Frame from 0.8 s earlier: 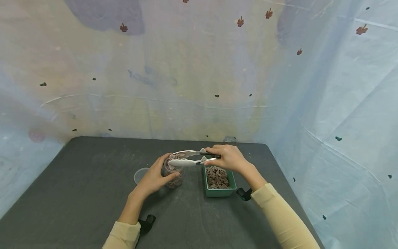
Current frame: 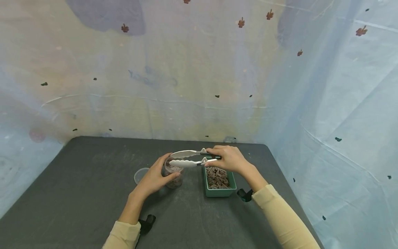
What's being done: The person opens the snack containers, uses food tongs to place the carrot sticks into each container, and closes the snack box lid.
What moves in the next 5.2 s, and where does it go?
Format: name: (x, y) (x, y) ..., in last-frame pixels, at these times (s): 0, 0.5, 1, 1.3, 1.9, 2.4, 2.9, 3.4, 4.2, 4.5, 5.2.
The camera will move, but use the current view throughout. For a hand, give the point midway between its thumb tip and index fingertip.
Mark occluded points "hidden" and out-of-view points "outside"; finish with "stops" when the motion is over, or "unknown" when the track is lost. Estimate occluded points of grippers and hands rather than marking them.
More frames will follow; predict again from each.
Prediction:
white-tipped food tongs: (201, 157) (212, 156) (230, 160) (238, 163) (240, 167) (237, 166) (237, 168) (237, 168) (241, 168) (242, 167) (246, 164)
bunch of brownish snack sticks: hidden hidden hidden hidden hidden hidden hidden (218, 176) (216, 173) (216, 171) (216, 163)
right hand: (203, 159) (215, 159) (232, 163) (239, 165) (241, 167) (237, 167) (237, 169) (238, 169) (242, 169) (243, 170) (249, 167)

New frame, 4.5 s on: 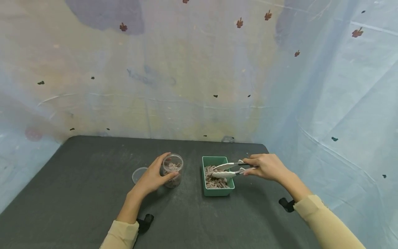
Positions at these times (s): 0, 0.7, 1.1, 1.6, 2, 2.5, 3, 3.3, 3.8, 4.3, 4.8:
white-tipped food tongs: (240, 167) (244, 164) (244, 163) (242, 159) (237, 155) (226, 152) (216, 151) (210, 153) (203, 156) stops
bunch of brownish snack sticks: (215, 171) (214, 162) (214, 161) (211, 155) (205, 151) (194, 150) (183, 150) (177, 152) (172, 158) (171, 161) (172, 165)
right hand: (241, 169) (247, 167) (247, 167) (245, 162) (240, 159) (230, 156) (218, 154) (212, 155) (207, 158) stops

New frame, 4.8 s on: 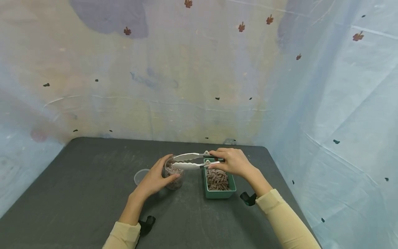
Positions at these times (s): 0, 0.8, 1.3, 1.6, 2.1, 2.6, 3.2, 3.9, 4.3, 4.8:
white-tipped food tongs: (204, 159) (229, 150) (244, 153) (248, 158) (251, 165) (251, 171) (251, 175) stops
right hand: (207, 161) (229, 156) (244, 158) (247, 162) (250, 169) (252, 175) (252, 180) (252, 183) (253, 180) (246, 166)

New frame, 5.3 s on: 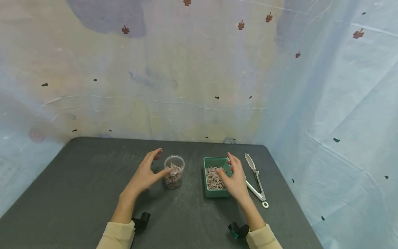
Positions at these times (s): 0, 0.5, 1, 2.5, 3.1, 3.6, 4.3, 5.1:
round clear plastic lid: (143, 177) (143, 177) (144, 176) (156, 156) (169, 157) (173, 160) stops
left hand: (163, 159) (147, 160) (144, 170) (154, 157) (168, 160) (172, 163) stops
right hand: (220, 161) (195, 162) (179, 167) (174, 171) stops

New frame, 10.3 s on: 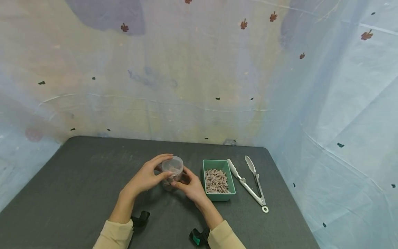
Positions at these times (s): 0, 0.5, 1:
left hand: (170, 166) (170, 166) (166, 158)

